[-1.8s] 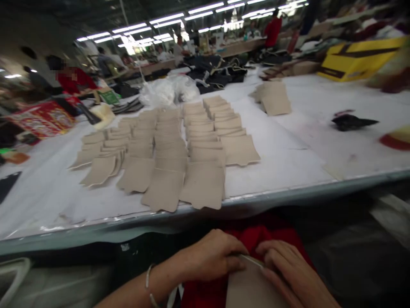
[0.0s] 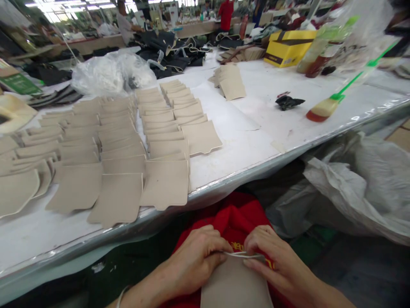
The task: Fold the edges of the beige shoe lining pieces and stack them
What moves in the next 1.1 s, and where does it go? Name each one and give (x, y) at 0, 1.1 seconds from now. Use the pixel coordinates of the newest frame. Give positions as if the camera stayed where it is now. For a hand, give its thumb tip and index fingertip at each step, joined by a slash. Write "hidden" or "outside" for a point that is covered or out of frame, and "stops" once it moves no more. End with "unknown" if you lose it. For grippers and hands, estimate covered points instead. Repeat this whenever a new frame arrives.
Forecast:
left hand: (229, 258)/(235, 266) (242, 260)/(240, 265)

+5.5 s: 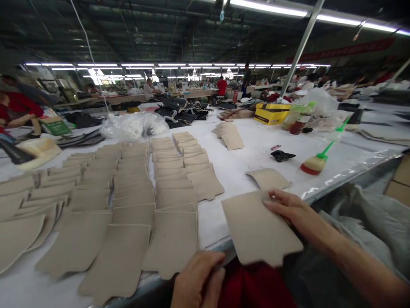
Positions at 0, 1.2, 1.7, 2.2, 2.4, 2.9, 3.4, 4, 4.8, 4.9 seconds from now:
beige shoe lining piece: (259, 228) outside outside outside outside outside outside outside outside outside
right hand: (260, 200)/(262, 201) outside outside outside outside outside outside outside outside outside

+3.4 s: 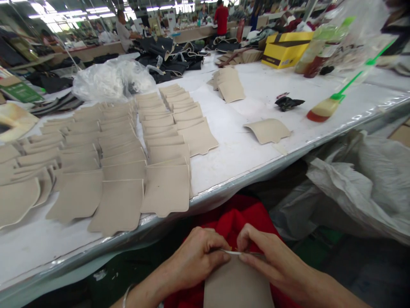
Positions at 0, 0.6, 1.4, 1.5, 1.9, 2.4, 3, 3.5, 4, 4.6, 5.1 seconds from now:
beige shoe lining piece: (237, 284) (236, 287) (253, 252) (252, 235) (325, 119) (276, 125) (248, 112) stops
beige shoe lining piece: (199, 138) (199, 138) (199, 138) (199, 138) (199, 138) (199, 138) (198, 138) (219, 104) (238, 242) (234, 267) (231, 275)
left hand: (230, 257)/(234, 264) (233, 259)/(235, 270) (247, 241)/(241, 254) (248, 218)/(245, 232) (234, 183)/(238, 168) (226, 188)/(229, 177) (221, 181)/(228, 173) (225, 182)/(225, 170) (228, 218)/(233, 226) (237, 242)/(236, 248) (234, 244)/(230, 248)
right hand: (240, 254)/(242, 256) (245, 262)/(253, 272) (256, 237)/(264, 253) (261, 230)/(253, 235) (326, 111)/(323, 118) (247, 133)/(250, 125) (208, 127)/(210, 123) (226, 99)/(231, 106) (251, 233)/(255, 238) (241, 249)/(237, 243) (241, 285)/(250, 289)

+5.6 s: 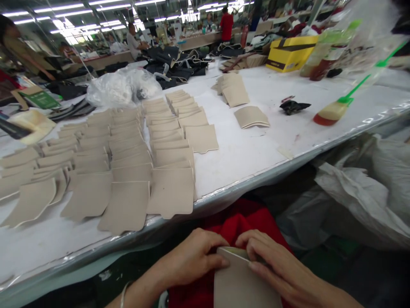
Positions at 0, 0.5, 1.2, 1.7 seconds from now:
beige shoe lining piece: (243, 281) (246, 289) (251, 293) (251, 296)
left hand: (229, 263)/(232, 261) (230, 264)/(230, 278) (243, 264)/(252, 276) (246, 267)/(253, 274)
right hand: (248, 264)/(248, 268) (245, 260)/(249, 270) (253, 267)/(248, 259) (256, 269)/(260, 274)

